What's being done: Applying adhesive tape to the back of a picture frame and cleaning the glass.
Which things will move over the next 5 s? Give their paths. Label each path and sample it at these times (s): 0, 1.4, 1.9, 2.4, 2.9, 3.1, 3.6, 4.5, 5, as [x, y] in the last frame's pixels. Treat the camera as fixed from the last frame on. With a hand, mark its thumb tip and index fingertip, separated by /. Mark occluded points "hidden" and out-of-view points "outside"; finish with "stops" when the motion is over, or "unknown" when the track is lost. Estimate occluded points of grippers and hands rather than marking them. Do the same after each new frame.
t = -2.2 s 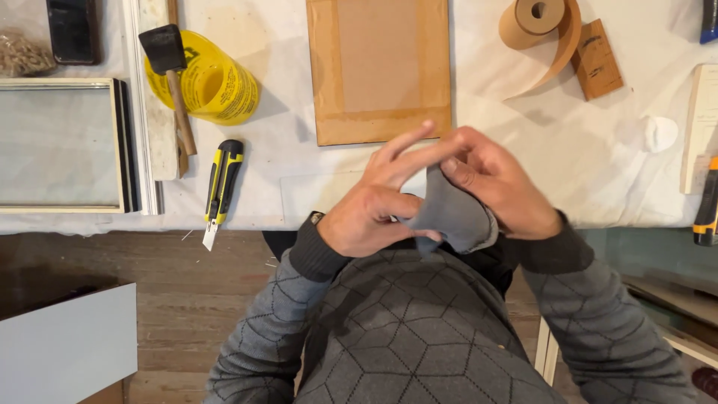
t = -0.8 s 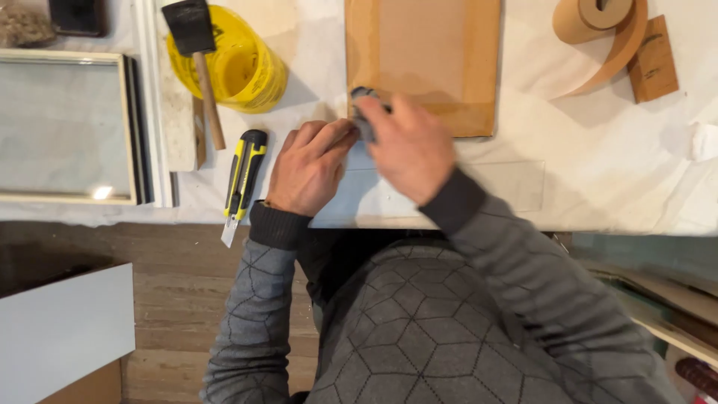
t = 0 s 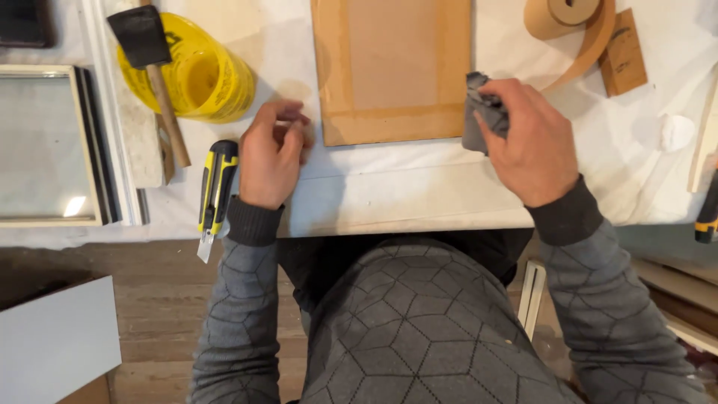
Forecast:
grey cloth: [482, 112] [294, 139] [294, 243] [326, 153] [517, 125] [432, 112] [462, 106] [451, 130] [331, 154]
left hand: [298, 125]/[305, 108] [315, 69]/[300, 75] [313, 71]/[298, 77] [314, 143]/[303, 143] [318, 143]/[302, 146] stops
right hand: [476, 113]/[489, 91] [327, 143]/[325, 115] [336, 244]/[317, 231] [340, 158]/[329, 153] [502, 133]/[506, 112] [418, 124]/[421, 98] [449, 107]/[459, 87] [466, 133]/[451, 128] [356, 144]/[350, 143]

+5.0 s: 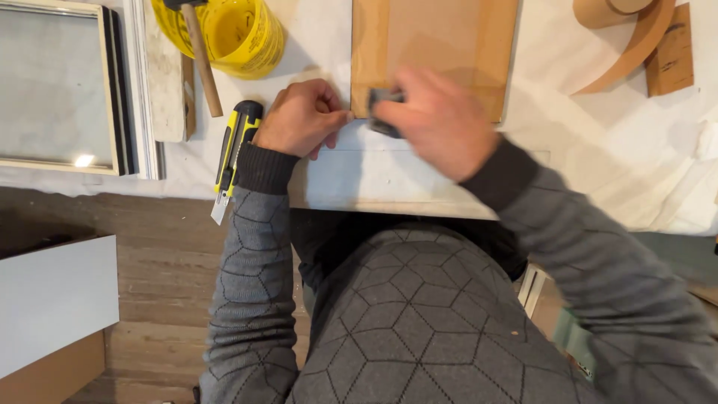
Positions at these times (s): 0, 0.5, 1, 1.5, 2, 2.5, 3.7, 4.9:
grey cloth: [385, 113] [524, 126] [358, 90] [384, 155] [650, 137] [644, 133] stops
picture frame with taped brown back: [433, 47] [433, 47] [433, 47] [433, 47] [433, 47] [433, 47] outside outside
left hand: [348, 114]/[335, 119] [348, 116]/[336, 121] [351, 41]/[339, 52] [351, 44]/[339, 56] [330, 61]/[332, 84] [332, 60]/[329, 26] [342, 21]/outside outside
right hand: [394, 118]/[388, 116] [529, 133]/[518, 130] [377, 105]/[356, 94] [401, 156]/[360, 125] [643, 159]/[684, 86] [536, 60]/[545, 20] [568, 51]/[536, 30] outside

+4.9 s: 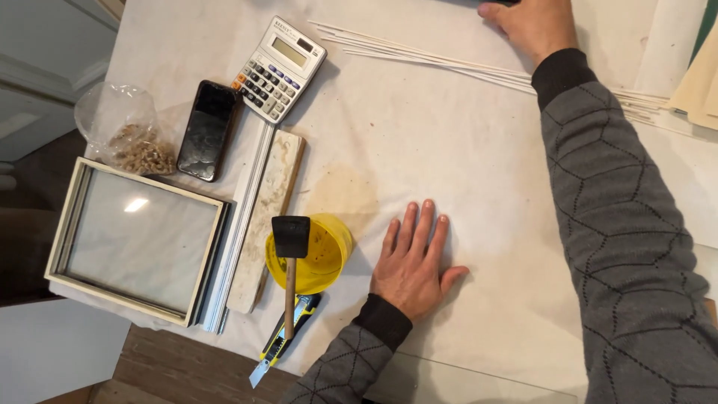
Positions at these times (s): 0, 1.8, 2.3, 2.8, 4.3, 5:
picture frame with taped brown back: [488, 2] hidden hidden hidden outside outside
left hand: [464, 268]/[439, 216] [465, 262]/[441, 212] [466, 265]/[441, 212] [466, 255]/[445, 205] [549, 206]/[546, 167] [548, 213]/[545, 176]

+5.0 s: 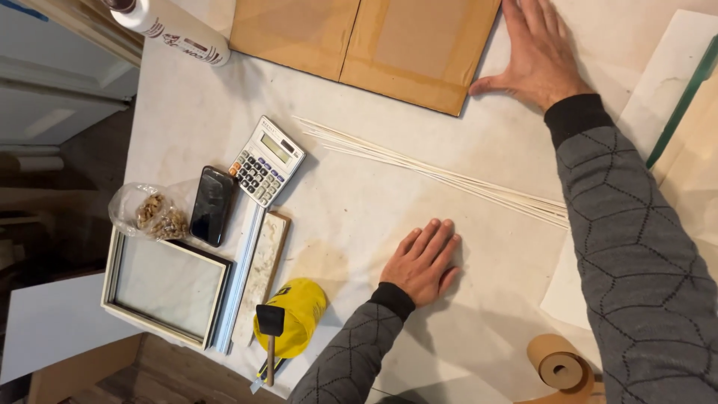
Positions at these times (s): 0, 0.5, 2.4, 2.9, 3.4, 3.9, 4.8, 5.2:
picture frame with taped brown back: [417, 39] [407, 46] [360, 25] [360, 25] [360, 25] hidden hidden hidden
left hand: [455, 268]/[455, 235] [457, 276]/[456, 241] [454, 271]/[461, 237] [447, 268]/[455, 235] [400, 248]/[425, 233] [318, 322]/[344, 304] outside outside/[293, 395]
right hand: [471, 97]/outside [455, 107]/outside unknown

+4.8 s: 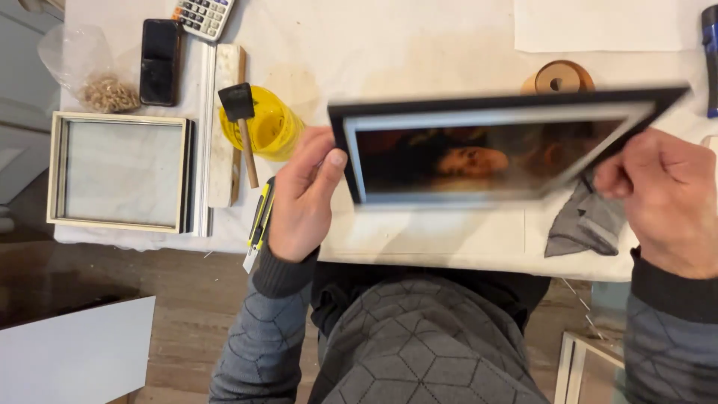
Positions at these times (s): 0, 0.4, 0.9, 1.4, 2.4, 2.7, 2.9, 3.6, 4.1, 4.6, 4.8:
black picture frame with child's portrait: [488, 151] [423, 141] [423, 141] [420, 139] [428, 140] stops
roll of brown paper tape: [558, 79] [558, 79] [558, 79] [558, 79] [545, 97] [476, 106] [426, 157] [526, 187] [537, 185] stops
left hand: [340, 155]/[351, 137] [324, 189]/[321, 155] [333, 176]/[340, 150] [341, 173]/[341, 145] [343, 172]/[345, 147] [347, 170]/[347, 149] [349, 170]/[332, 145] [393, 221]/[379, 185] [409, 226]/[393, 188] [405, 226]/[383, 187] [405, 227]/[382, 187]
right hand: [636, 140]/[602, 168] [505, 176]/[522, 137] [490, 169]/[499, 140] [486, 169]/[497, 141] [554, 104]/[583, 90] [483, 127]/[511, 100] [431, 171]/[442, 137] [527, 200]/[550, 174] [538, 194]/[566, 171] stops

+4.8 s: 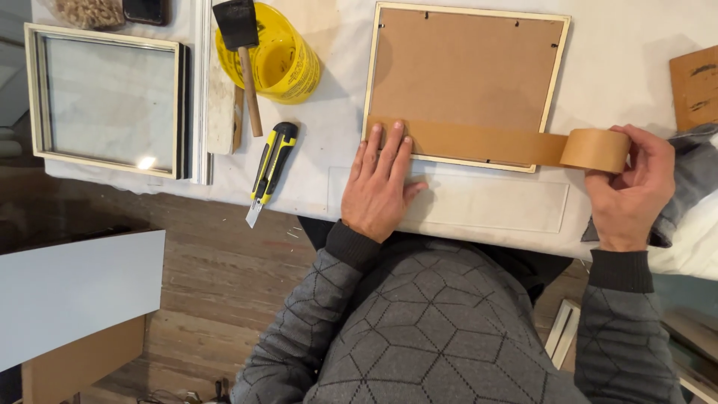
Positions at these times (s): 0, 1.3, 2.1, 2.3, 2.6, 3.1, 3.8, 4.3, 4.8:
roll of brown paper tape: [596, 150] [600, 153] [625, 154] [647, 149] stops
left hand: [426, 185]/[404, 137] [430, 186]/[409, 136] [432, 183]/[416, 136] [429, 183]/[415, 136] [430, 183]/[417, 137] [451, 169]/[459, 137] [488, 182]/[515, 150] stops
right hand: [592, 162]/[627, 133] [597, 165]/[626, 141] [613, 171]/[645, 140] [603, 188]/[655, 148] [490, 189]/[492, 159] [491, 184]/[489, 152] [536, 162]/[542, 148] [545, 134]/[560, 133] [544, 144]/[553, 146]

